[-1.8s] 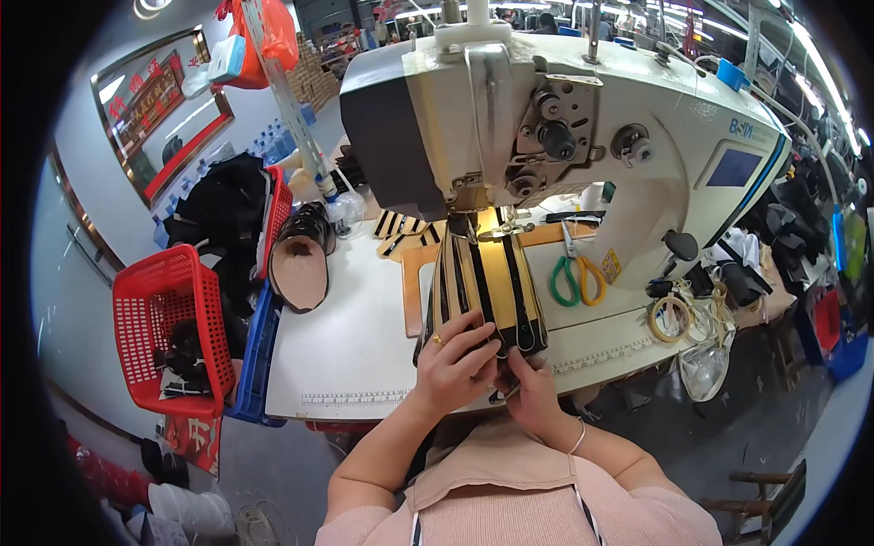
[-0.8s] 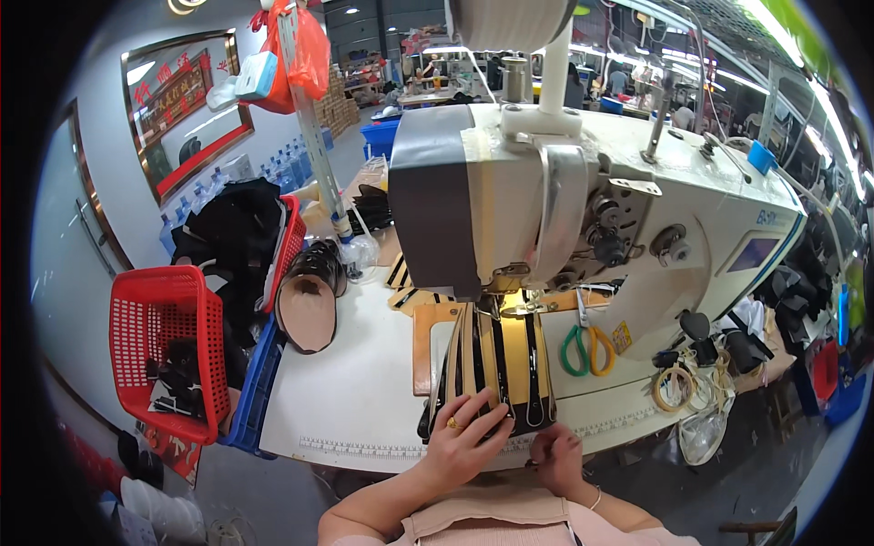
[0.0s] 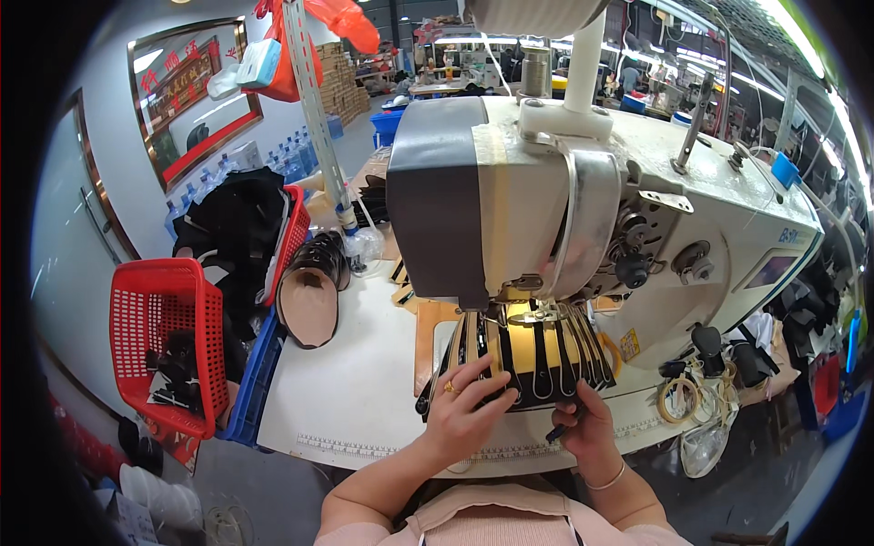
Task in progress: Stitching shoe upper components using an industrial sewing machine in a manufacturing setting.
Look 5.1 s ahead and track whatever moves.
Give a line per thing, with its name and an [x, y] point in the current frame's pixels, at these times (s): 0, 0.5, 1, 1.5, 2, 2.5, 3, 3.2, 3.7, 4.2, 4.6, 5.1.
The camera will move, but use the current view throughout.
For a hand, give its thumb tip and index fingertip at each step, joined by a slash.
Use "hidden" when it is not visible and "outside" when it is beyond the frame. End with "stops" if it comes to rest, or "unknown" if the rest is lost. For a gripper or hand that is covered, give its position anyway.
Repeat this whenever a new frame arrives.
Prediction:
black and tan striped shoe upper: [522, 352] [493, 534] outside outside outside outside outside outside outside outside outside [411, 485]
small dark thread snips: [561, 427] outside hidden outside outside outside outside outside outside hidden hidden hidden
left hand: [494, 403]/[511, 392] outside unknown
right hand: [584, 382]/[572, 377] [552, 542]/[545, 540] outside outside outside outside [574, 536]/[574, 535] [571, 538]/[565, 537] outside outside outside [460, 502]/[456, 504]

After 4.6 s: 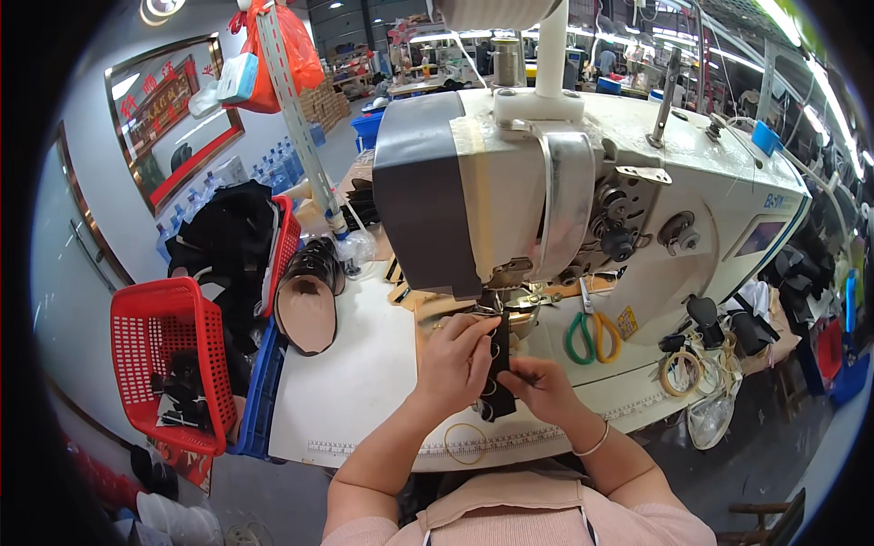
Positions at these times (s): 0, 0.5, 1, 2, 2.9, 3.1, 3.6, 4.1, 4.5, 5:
black and tan striped shoe upper: [494, 360] [432, 306] [392, 247] [378, 194] [363, 169] [368, 154] [358, 141] [343, 127] [356, 110] [366, 98]
small dark thread snips: hidden hidden hidden hidden hidden hidden hidden hidden [395, 93] [397, 121]
left hand: [486, 338]/[495, 322] [453, 260]/[443, 250] [416, 204]/[406, 191] [387, 169]/[381, 160] [382, 138]/[386, 136] [382, 124]/[384, 123] [371, 119]/[372, 108] [354, 113]/[360, 103] [342, 145]/[351, 127] [333, 124]/[338, 112]
right hand: [500, 378]/[506, 384] [482, 314]/[478, 318] [449, 249]/[448, 258] [405, 174]/[405, 153] [395, 135]/[392, 122] [397, 121]/[394, 110] [383, 106]/[382, 99] [372, 91]/[373, 86] [390, 94]/[394, 79] [396, 109]/[396, 110]

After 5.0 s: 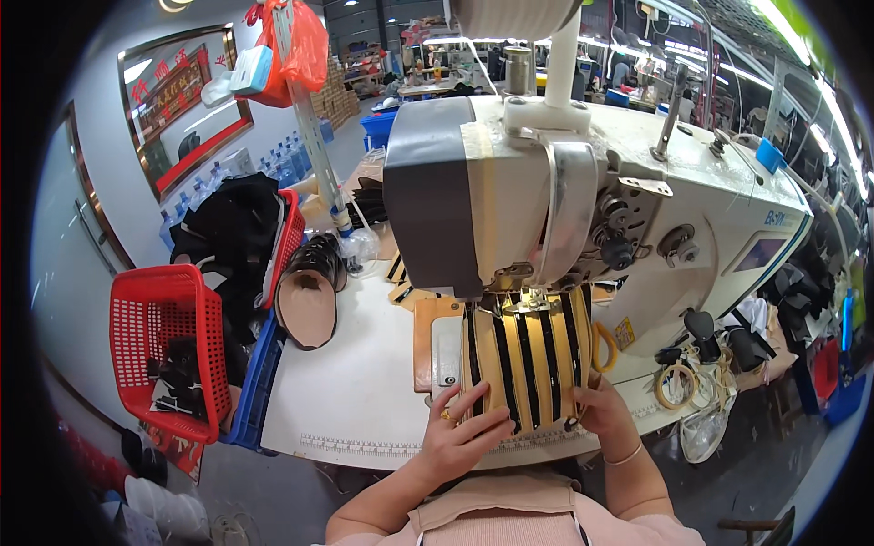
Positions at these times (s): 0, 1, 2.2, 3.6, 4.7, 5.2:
black and tan striped shoe upper: [527, 358] [515, 291] [428, 328] [439, 373] [514, 326] [511, 315]
small dark thread snips: [576, 415] [557, 337] hidden hidden hidden hidden
left hand: [497, 430]/[509, 423] [468, 324]/[485, 318] [427, 246]/[422, 255] [427, 361]/[427, 353] [486, 266]/[487, 269] [448, 358]/[465, 364]
right hand: [574, 391]/[562, 370] [558, 290]/[553, 285] [474, 327]/[474, 319] [506, 330]/[507, 324] [574, 263]/[566, 267] [606, 336]/[590, 324]

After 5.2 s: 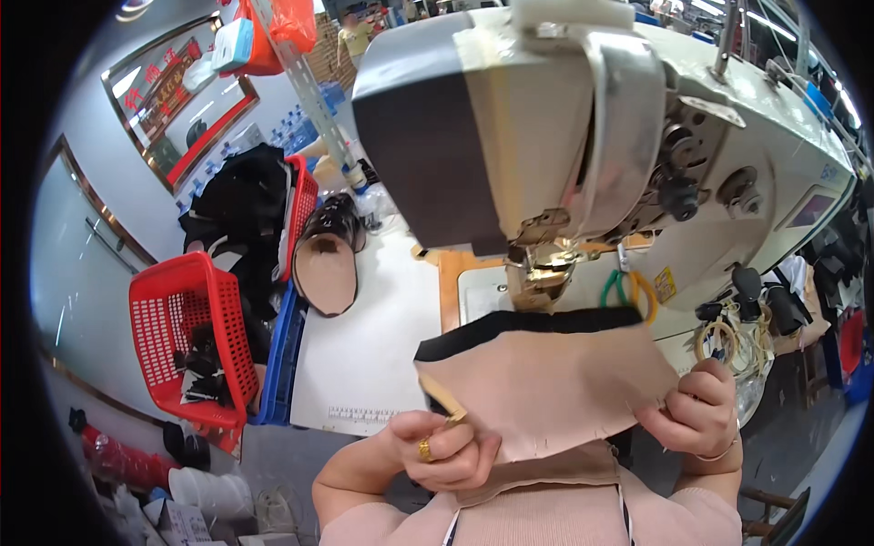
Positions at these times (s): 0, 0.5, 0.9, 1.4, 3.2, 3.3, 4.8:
black and tan striped shoe upper: [544, 385] [547, 413] [575, 381] [574, 357] [538, 400] [538, 396] [551, 335]
left hand: [462, 437]/[483, 448] [497, 383]/[492, 376] [516, 285]/[523, 289] [525, 279]/[522, 277] [538, 460]/[535, 439] [539, 459]/[536, 438] [542, 394]/[547, 385]
right hand: [661, 413]/[646, 411] [671, 361]/[669, 349] [655, 290]/[641, 274] [641, 257]/[627, 251] [648, 440]/[647, 435] [630, 456]/[626, 453] [636, 365]/[618, 362]

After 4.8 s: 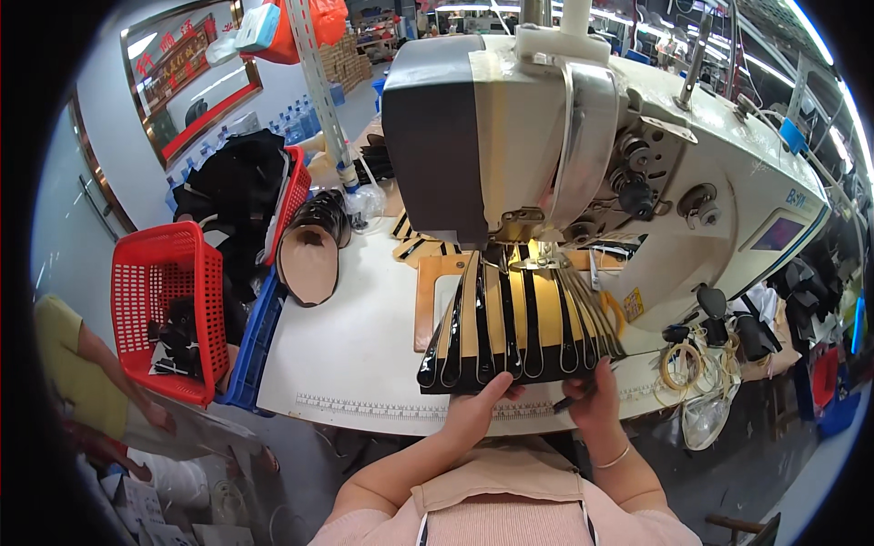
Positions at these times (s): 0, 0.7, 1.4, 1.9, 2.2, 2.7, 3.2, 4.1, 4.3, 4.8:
black and tan striped shoe upper: [519, 321] [540, 325] [564, 311] [566, 309] [541, 301] [497, 298] [530, 294] [533, 262] stops
small dark thread snips: [568, 401] [554, 422] [574, 407] [574, 403] [548, 396] [518, 383] [561, 383] [566, 327] [566, 327] [564, 316]
left hand: [507, 378]/[512, 371] [543, 406]/[536, 381] [551, 376]/[555, 362] [538, 365]/[548, 357] [511, 359]/[530, 350] [482, 350]/[498, 341] [489, 356]/[502, 343] [482, 293]/[500, 280] [482, 289]/[500, 275] [478, 275]/[493, 268]
right hand: [602, 357]/[584, 354] [554, 381]/[548, 392] [577, 362]/[568, 378] [573, 356]/[566, 370] [550, 351]/[546, 359] [525, 345]/[518, 344] [585, 336]/[577, 328] [579, 282]/[576, 281] [581, 278]/[574, 277] [579, 267]/[572, 267]

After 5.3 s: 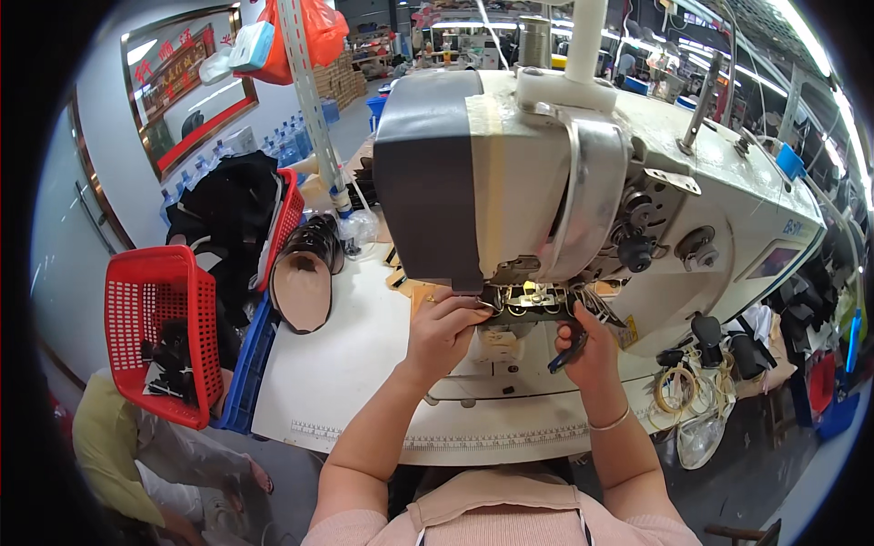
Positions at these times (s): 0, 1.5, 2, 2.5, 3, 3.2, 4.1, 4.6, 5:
black and tan striped shoe upper: [539, 303] [514, 302] [456, 326] [440, 325] [435, 342] [434, 341] [462, 361] [471, 358] [474, 384]
small dark thread snips: [565, 354] [554, 314] hidden hidden hidden hidden hidden hidden hidden
left hand: [474, 320]/[487, 315] [481, 329]/[492, 316] [435, 273]/[441, 271] [404, 296]/[402, 275] [369, 340]/[362, 312] [369, 346]/[365, 318] [414, 414]/[408, 386] [408, 352]/[412, 335] [498, 318]/[493, 304]
right hand: [583, 301]/[574, 307] [562, 276]/[557, 277] [499, 343]/[497, 351] [486, 345]/[488, 358] [513, 342]/[509, 355] [514, 341]/[508, 351] [546, 317]/[541, 322] [563, 316]/[567, 303] [525, 336]/[526, 320]

